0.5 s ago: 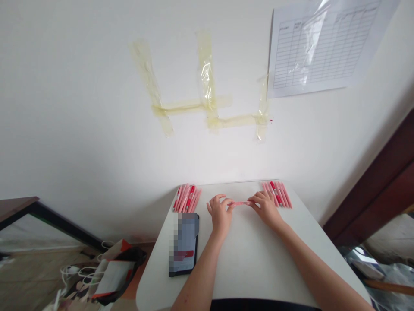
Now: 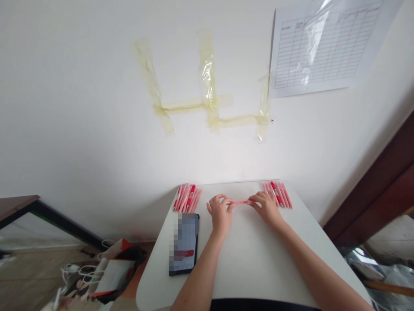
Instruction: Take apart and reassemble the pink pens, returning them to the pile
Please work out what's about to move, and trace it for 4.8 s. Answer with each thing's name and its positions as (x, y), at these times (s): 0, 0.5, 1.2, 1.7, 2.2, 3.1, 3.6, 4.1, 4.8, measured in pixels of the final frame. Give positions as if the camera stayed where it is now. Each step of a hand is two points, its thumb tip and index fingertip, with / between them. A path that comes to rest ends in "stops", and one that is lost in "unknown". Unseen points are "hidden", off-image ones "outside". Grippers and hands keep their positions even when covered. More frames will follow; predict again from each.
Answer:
right hand: (248, 202)/(249, 202) (250, 201)/(248, 201) (252, 199)/(251, 198) (251, 199)/(252, 201) (251, 199)/(251, 198) (256, 195)/(255, 196) (256, 195)/(256, 199) (255, 196)/(254, 196) (253, 197)/(254, 199)

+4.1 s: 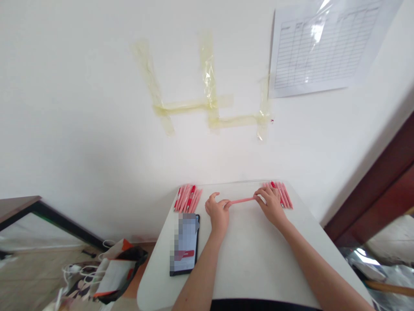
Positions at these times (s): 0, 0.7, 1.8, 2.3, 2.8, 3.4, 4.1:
pink pen: (243, 200) (241, 201) (267, 198) stops
left hand: (229, 203)/(229, 203) (228, 204)/(231, 203) (235, 211)/(233, 205) stops
right hand: (255, 196)/(254, 196) (254, 197)/(255, 199) (277, 183)/(271, 186) (277, 186)/(278, 193) (278, 186)/(277, 192) (275, 187)/(276, 192) (273, 189)/(269, 186)

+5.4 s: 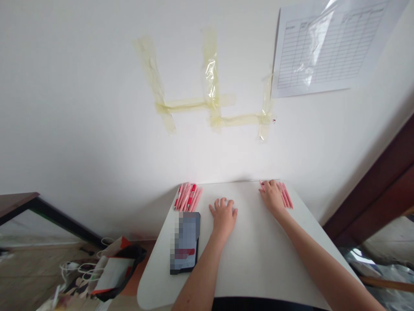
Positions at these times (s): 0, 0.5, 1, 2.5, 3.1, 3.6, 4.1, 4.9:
pink pen barrel: (198, 199) (198, 199) (198, 199) hidden (202, 192) (237, 200) (240, 206) (239, 204)
left hand: (235, 210)/(234, 204) (235, 211)/(234, 204) (235, 211)/(234, 204) (204, 197)/(202, 194) (200, 194)/(203, 194) (232, 200)/(235, 200) (236, 207)/(235, 207) (228, 206)/(231, 206)
right hand: (261, 189)/(259, 187) (266, 188)/(262, 187) (266, 188)/(264, 185) (245, 205)/(239, 199) (245, 205)/(239, 199) (247, 201)/(242, 193) (246, 204)/(242, 204) (248, 203)/(246, 202)

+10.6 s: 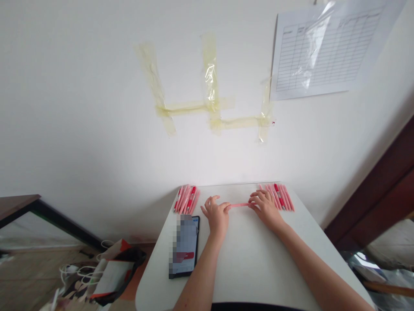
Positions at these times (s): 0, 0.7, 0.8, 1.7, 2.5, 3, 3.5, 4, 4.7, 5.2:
pink pen barrel: (240, 205) (241, 205) (240, 205) (240, 204) (240, 205) (240, 205) (251, 199) (258, 196) stops
right hand: (250, 204)/(249, 203) (250, 205)/(248, 200) (250, 204)/(248, 199) (251, 203)/(250, 202) (250, 204)/(248, 202) (250, 204)/(248, 202) (254, 200)/(253, 198) (258, 197)/(257, 195) stops

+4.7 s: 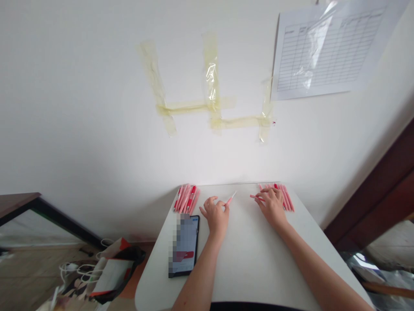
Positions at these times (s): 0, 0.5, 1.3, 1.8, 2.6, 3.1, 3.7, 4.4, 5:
pink pen barrel: (257, 198) (257, 198) (257, 198) (252, 202) (245, 208) (245, 208) (251, 202) stops
left hand: (225, 206)/(226, 208) (225, 208)/(226, 210) (227, 208)/(225, 208) (233, 210)/(234, 204) (239, 213)/(240, 212) (238, 213)/(239, 213) (235, 210)/(235, 210) stops
right hand: (257, 198)/(257, 196) (257, 199)/(256, 197) (256, 199)/(256, 197) (252, 202)/(251, 200) (249, 207)/(243, 207) (250, 205)/(244, 206) (253, 202)/(249, 201) stops

